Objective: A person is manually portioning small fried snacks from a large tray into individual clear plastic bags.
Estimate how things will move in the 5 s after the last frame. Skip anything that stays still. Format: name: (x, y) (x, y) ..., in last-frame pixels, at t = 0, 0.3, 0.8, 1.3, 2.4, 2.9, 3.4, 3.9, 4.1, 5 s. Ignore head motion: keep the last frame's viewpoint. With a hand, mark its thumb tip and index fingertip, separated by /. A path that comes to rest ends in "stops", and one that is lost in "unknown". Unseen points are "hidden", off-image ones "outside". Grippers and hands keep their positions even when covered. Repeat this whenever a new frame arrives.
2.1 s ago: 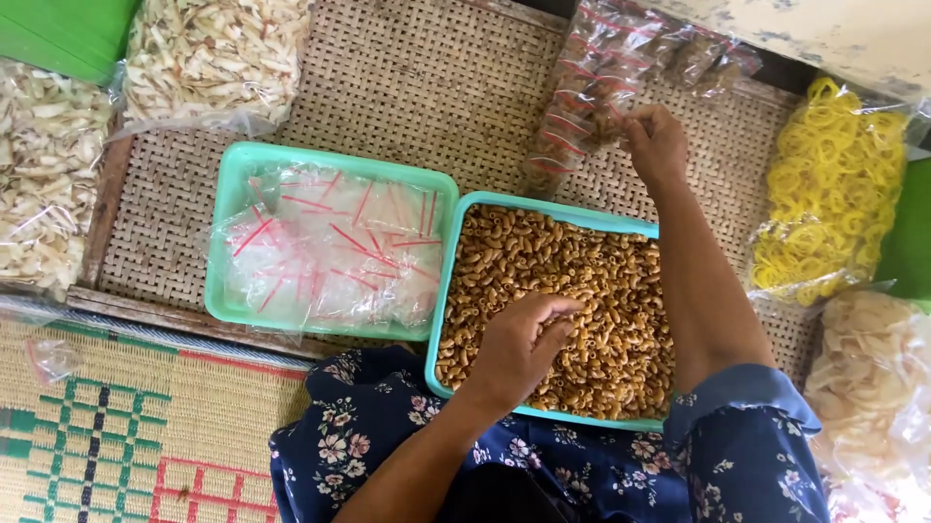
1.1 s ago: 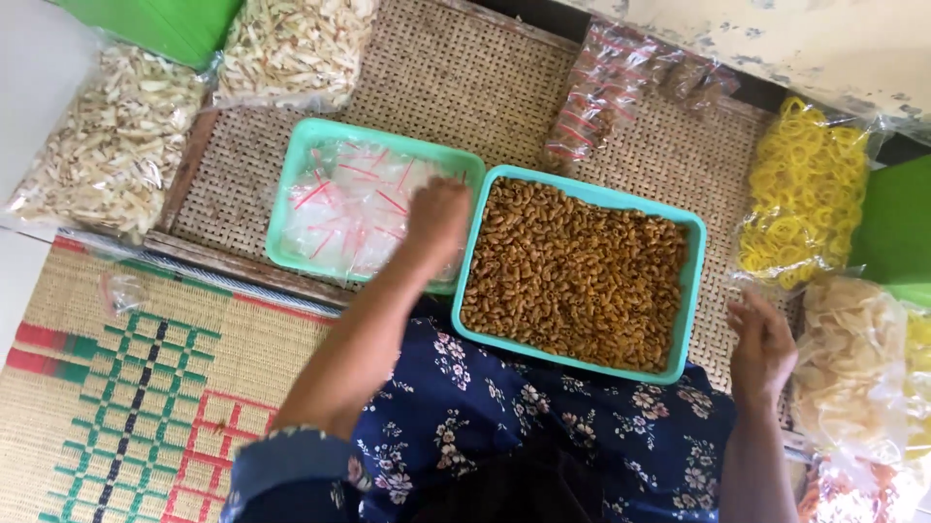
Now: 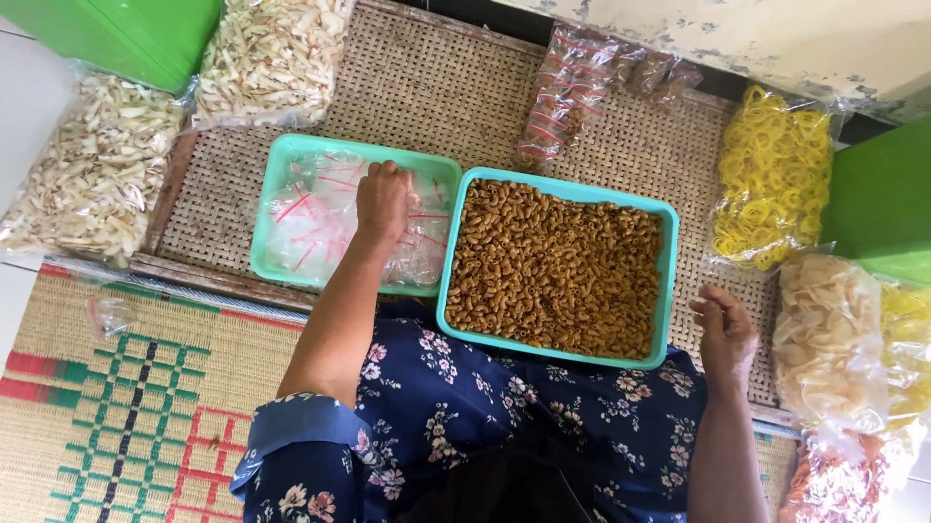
small clear zip bag with red seal: hidden (434, 193) (556, 276) (558, 333) (593, 361) (595, 394) (615, 396) (618, 342) (622, 302) (587, 307)
left hand: (406, 197)/(403, 186) (415, 196)/(412, 189) (532, 265)/(528, 274) (561, 317)/(561, 295) (553, 365)/(553, 355) (598, 341)/(603, 349) (607, 359)/(619, 358) (610, 314)/(611, 320) (606, 283)/(601, 300) (561, 290)/(561, 309)
right hand: (713, 306)/(707, 292) (705, 306)/(699, 292) (574, 298)/(577, 269) (580, 339)/(586, 319) (637, 386)/(639, 381) (637, 403)/(647, 399) (667, 405)/(671, 406) (665, 361)/(663, 358) (660, 328)/(660, 317) (580, 317)/(567, 305)

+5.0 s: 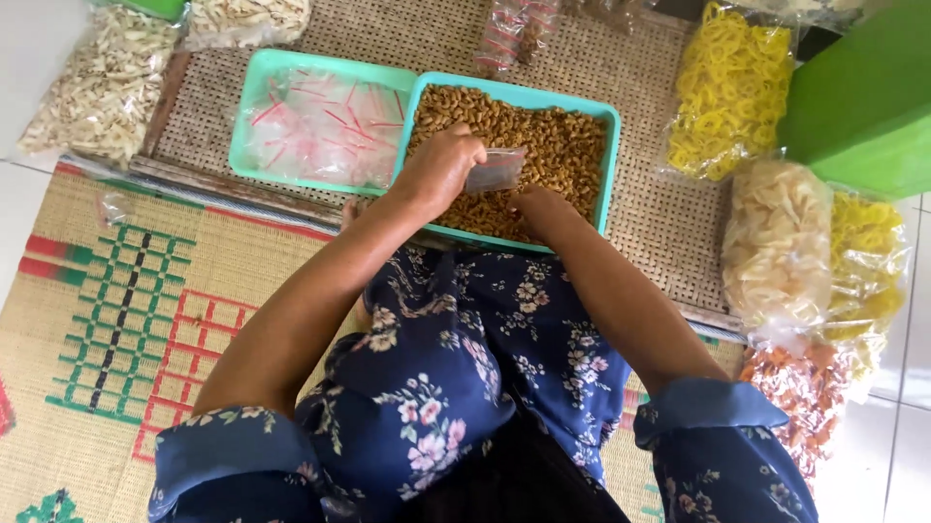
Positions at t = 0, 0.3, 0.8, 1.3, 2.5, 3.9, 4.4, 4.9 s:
small clear zip bag with red seal: (495, 170) (488, 167) (487, 171) (478, 176) (467, 162) (475, 135) (478, 151) (476, 156)
left hand: (471, 156)/(469, 170) (466, 156)/(469, 162) (468, 153)/(465, 167) (458, 168)/(461, 174) (441, 159)/(453, 158) (428, 128)/(449, 123) (443, 149)/(457, 146) (447, 152)/(461, 150)
right hand: (525, 220)/(514, 210) (527, 225)/(516, 215) (531, 209)/(524, 206) (531, 199)/(521, 194) (554, 226)/(542, 225) (552, 235)/(538, 235) (550, 234)/(534, 232) (545, 231)/(530, 229)

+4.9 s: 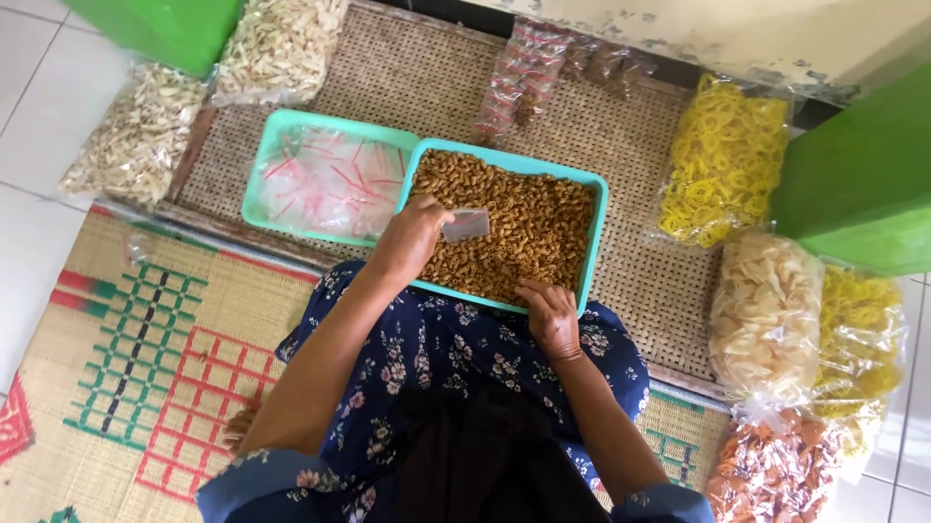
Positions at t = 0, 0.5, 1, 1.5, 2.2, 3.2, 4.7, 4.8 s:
small clear zip bag with red seal: (464, 224) (455, 214) (461, 222) (477, 211) (479, 223) (483, 226) (494, 228) (497, 229)
left hand: (437, 219)/(451, 218) (427, 202)/(437, 207) (432, 206)/(449, 208) (451, 192)/(463, 203) (459, 212)/(458, 227) (466, 225)/(473, 227) (485, 235)/(488, 236) (486, 235)/(489, 237)
right hand: (530, 294)/(516, 291) (526, 298)/(512, 298) (529, 297)/(517, 295) (516, 292)/(501, 289) (497, 240)/(496, 231) (501, 224)/(490, 216) (510, 257)/(505, 246) (514, 263)/(510, 255)

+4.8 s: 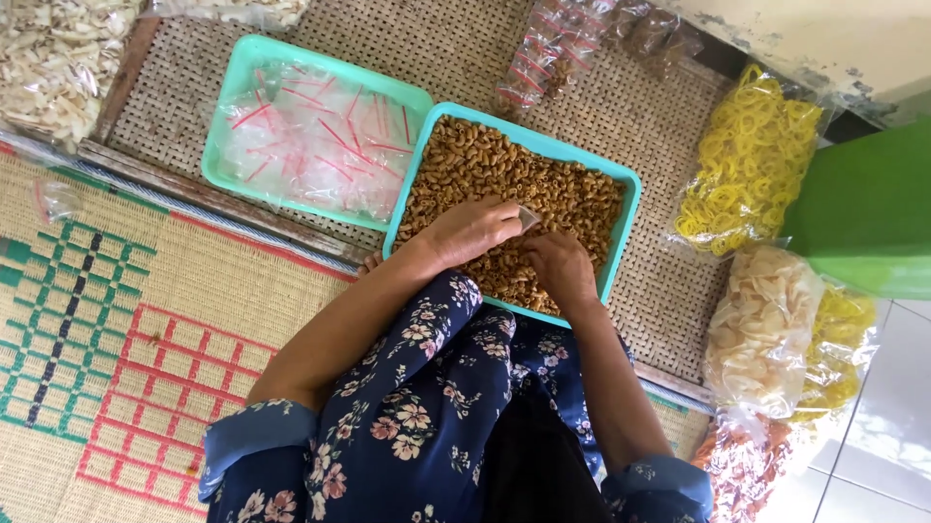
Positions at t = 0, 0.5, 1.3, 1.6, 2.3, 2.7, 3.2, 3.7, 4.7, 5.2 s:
right hand: (531, 256)/(528, 246) (532, 253)/(532, 244) (542, 224)/(534, 224) (538, 233)/(532, 234) (557, 241)/(550, 228) (536, 261)/(532, 251) (553, 225)/(547, 216) (537, 239)/(531, 236) (532, 239)/(531, 225) (550, 232)/(536, 225)

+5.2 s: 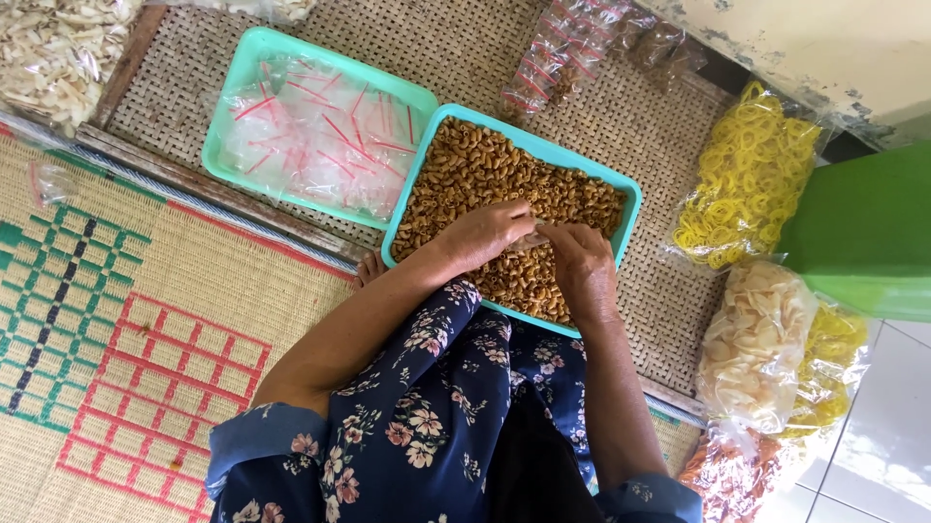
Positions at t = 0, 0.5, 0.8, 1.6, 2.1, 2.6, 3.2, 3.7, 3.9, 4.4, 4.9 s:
right hand: (556, 238)/(543, 231) (560, 234)/(549, 223) (526, 259)/(523, 250) (545, 233)/(542, 221) (589, 202)/(588, 181) (559, 237)/(551, 229) (541, 228)/(541, 220) (548, 229)/(545, 228) (552, 230)/(550, 231) (554, 236)/(551, 234) (548, 278)/(549, 260)

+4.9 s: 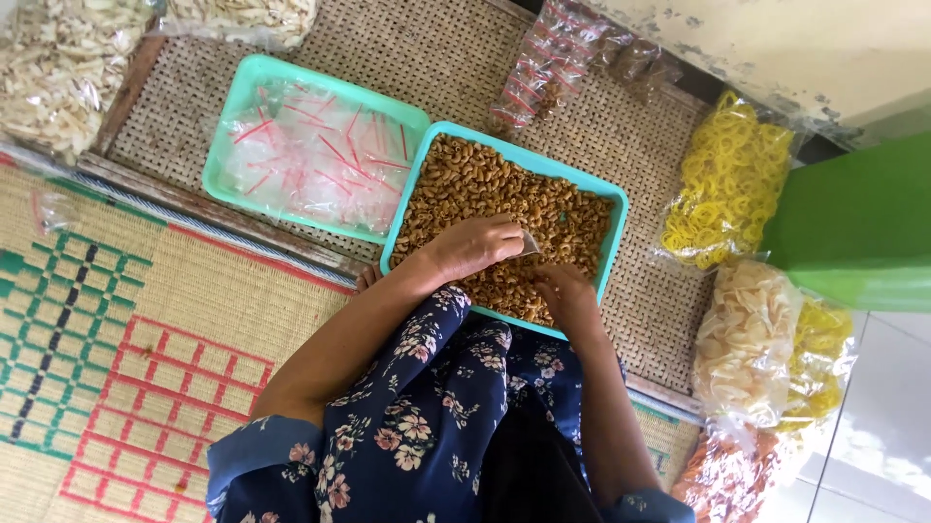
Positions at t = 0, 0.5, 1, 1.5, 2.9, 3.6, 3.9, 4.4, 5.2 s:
right hand: (537, 285)/(536, 268) (527, 283)/(526, 274) (555, 242)/(555, 231) (532, 293)/(529, 281) (553, 247)/(551, 236) (520, 271)/(518, 259) (542, 260)/(541, 252) (562, 243)/(560, 230) (535, 266)/(534, 257)

